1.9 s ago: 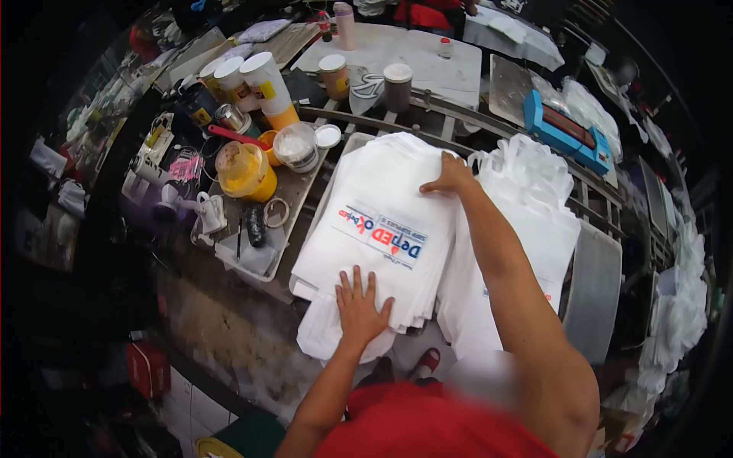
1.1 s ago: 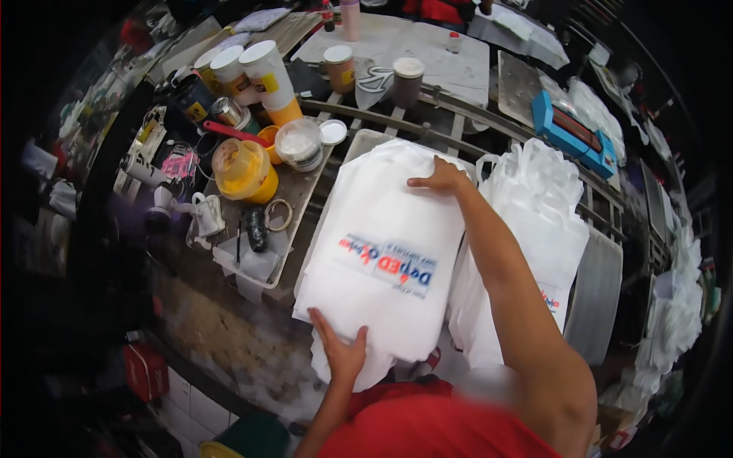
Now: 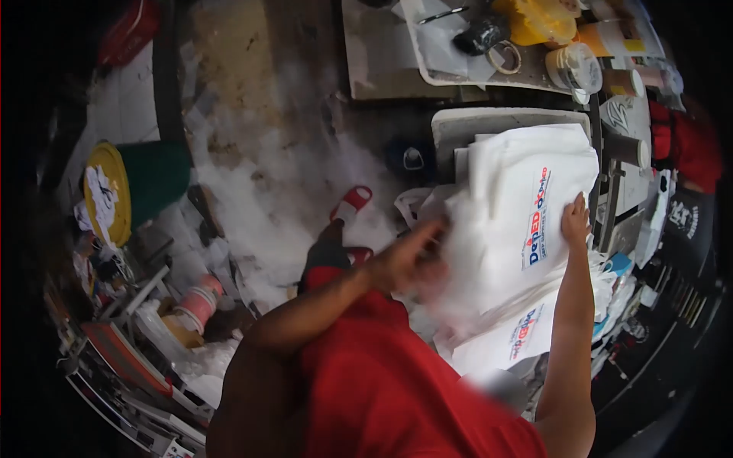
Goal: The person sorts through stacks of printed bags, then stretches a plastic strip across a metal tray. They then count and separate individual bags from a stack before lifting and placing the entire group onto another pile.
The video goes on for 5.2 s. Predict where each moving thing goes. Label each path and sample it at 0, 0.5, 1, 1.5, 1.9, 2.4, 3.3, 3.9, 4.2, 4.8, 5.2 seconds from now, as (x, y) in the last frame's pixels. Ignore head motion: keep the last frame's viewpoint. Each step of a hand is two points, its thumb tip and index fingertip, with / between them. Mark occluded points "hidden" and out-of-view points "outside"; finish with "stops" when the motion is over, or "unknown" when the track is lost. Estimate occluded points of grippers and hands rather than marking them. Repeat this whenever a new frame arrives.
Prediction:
bunch of white printed bags: (521, 218) (538, 223) (501, 205) (515, 200) (578, 210) (683, 312) (549, 329) stops
bunch of white printed bags: hidden hidden hidden hidden hidden (565, 241) (565, 241) (551, 206) (538, 205) (526, 196) (506, 186)
left hand: (447, 270)/(449, 225) (493, 355)/(517, 310) (485, 176)/(479, 131) (463, 260)/(490, 225) (477, 265)/(499, 230) (460, 273)/(468, 255) (474, 235)/(485, 217) (520, 143)/(513, 116) (502, 142)/(519, 110) (492, 141)/(504, 117) (367, 170)/(354, 147)

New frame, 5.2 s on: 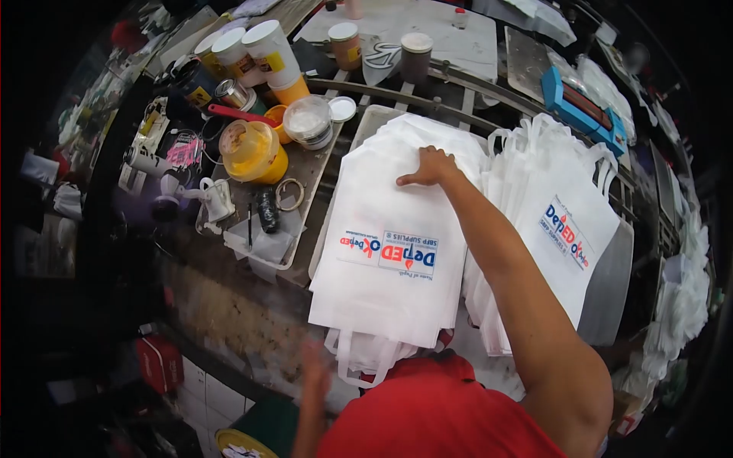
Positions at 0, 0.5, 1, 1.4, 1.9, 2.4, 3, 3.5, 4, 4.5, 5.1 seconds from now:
bunch of white printed bags: (389, 243) (399, 223) (396, 244) (394, 296) (585, 182) (551, 259) (558, 236) (558, 236) (558, 236) (558, 236) hidden
bunch of white printed bags: hidden hidden hidden (498, 361) (498, 361) (498, 361) (395, 254) (391, 192) (384, 197) (385, 255) (638, 253)
left hand: (320, 343)/(310, 334) (362, 316)/(343, 300) (378, 318)/(377, 313) (369, 329)/(375, 323) (313, 347)/(330, 337) (369, 316)/(372, 313) (347, 285)/(323, 276) (356, 280)/(344, 267) (360, 302)/(346, 290) (353, 307)/(347, 297) (310, 362)/(308, 350)
right hand: (400, 185)/(423, 150) (413, 172)/(431, 131) (413, 195)/(409, 179) (409, 302)/(394, 285) (636, 312)/(640, 287) (552, 321)/(543, 307) (411, 214)/(432, 195) (424, 150)/(444, 120) (422, 153)/(441, 130) (390, 207)/(398, 198) (632, 340)/(633, 303)

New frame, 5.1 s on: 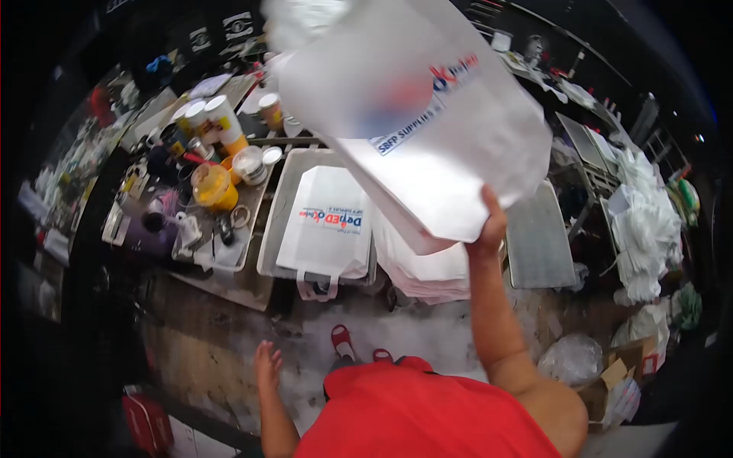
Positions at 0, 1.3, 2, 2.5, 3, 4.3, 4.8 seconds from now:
bunch of white printed bags: (418, 120) (434, 195) (434, 195) hidden hidden hidden hidden
bunch of white printed bags: (329, 220) (316, 207) (249, 245) (425, 199) hidden hidden hidden
left hand: (263, 340)/(264, 338) (306, 203)/(302, 202) (199, 204)/(218, 167) (268, 349)/(250, 329) outside unknown
right hand: (485, 184)/(476, 168) (314, 198)/(315, 184) (316, 256)/(289, 219) (465, 191)/(466, 194) (340, 215)/(339, 198) unknown

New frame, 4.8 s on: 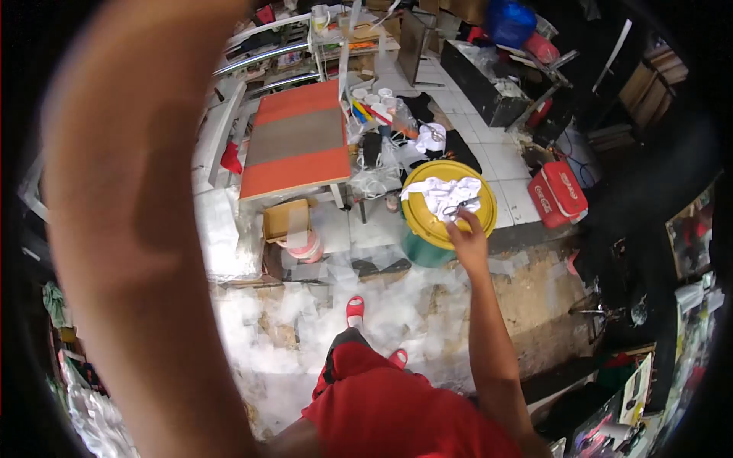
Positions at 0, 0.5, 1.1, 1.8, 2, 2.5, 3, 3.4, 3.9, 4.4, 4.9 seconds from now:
thin plastic strip: hidden (271, 193) (221, 367) (194, 449) (196, 454) outside outside outside outside outside outside

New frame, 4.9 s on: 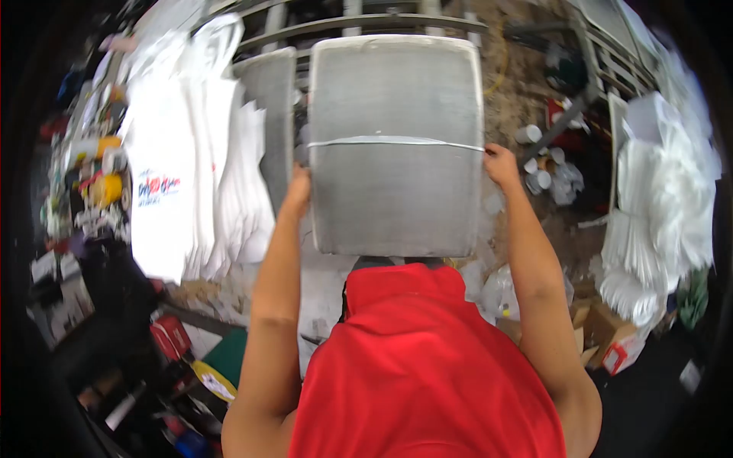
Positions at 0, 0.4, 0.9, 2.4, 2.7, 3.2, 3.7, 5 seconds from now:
thin plastic strip: (392, 140) (389, 137) (394, 134) (385, 149) (378, 146) (301, 192) stops
left hand: (307, 168)/(302, 165) (316, 241)/(314, 241) (314, 289)/(311, 289) (300, 167)/(300, 157) (195, 260)/(179, 242) (138, 250)/(138, 241) (165, 268)/(167, 253) (131, 257)/(133, 247)
right hand: (483, 149)/(482, 144) (484, 149)/(485, 148) (488, 149)/(486, 146) (485, 151)/(489, 140) (468, 156)/(475, 148) (174, 261)/(163, 249) (183, 264)/(181, 259) (180, 259)/(175, 254)

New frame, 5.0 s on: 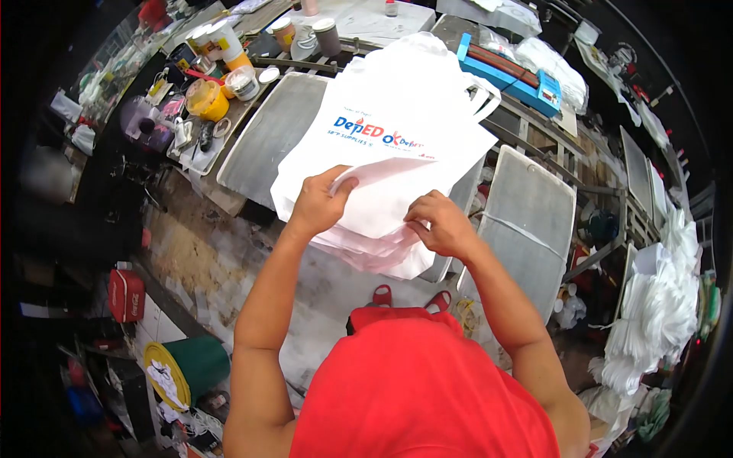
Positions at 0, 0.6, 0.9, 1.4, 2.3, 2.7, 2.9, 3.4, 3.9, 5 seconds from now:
left hand: (352, 175)/(354, 169) (355, 184)/(354, 179) (365, 194)/(366, 187) (357, 193)/(362, 182) (362, 186)/(366, 175) (361, 187)/(361, 176) (371, 197)/(375, 183) (366, 197)/(370, 182) (361, 194)/(368, 181) (356, 178)/(361, 162)
right hand: (411, 224)/(407, 216) (414, 237)/(411, 219) (409, 214)/(411, 210) (417, 228)/(414, 212) (413, 210)/(409, 202) (427, 219)/(419, 204) (421, 209)/(415, 196) (411, 210)/(407, 205) (411, 218)/(406, 214) (412, 183)/(413, 176)

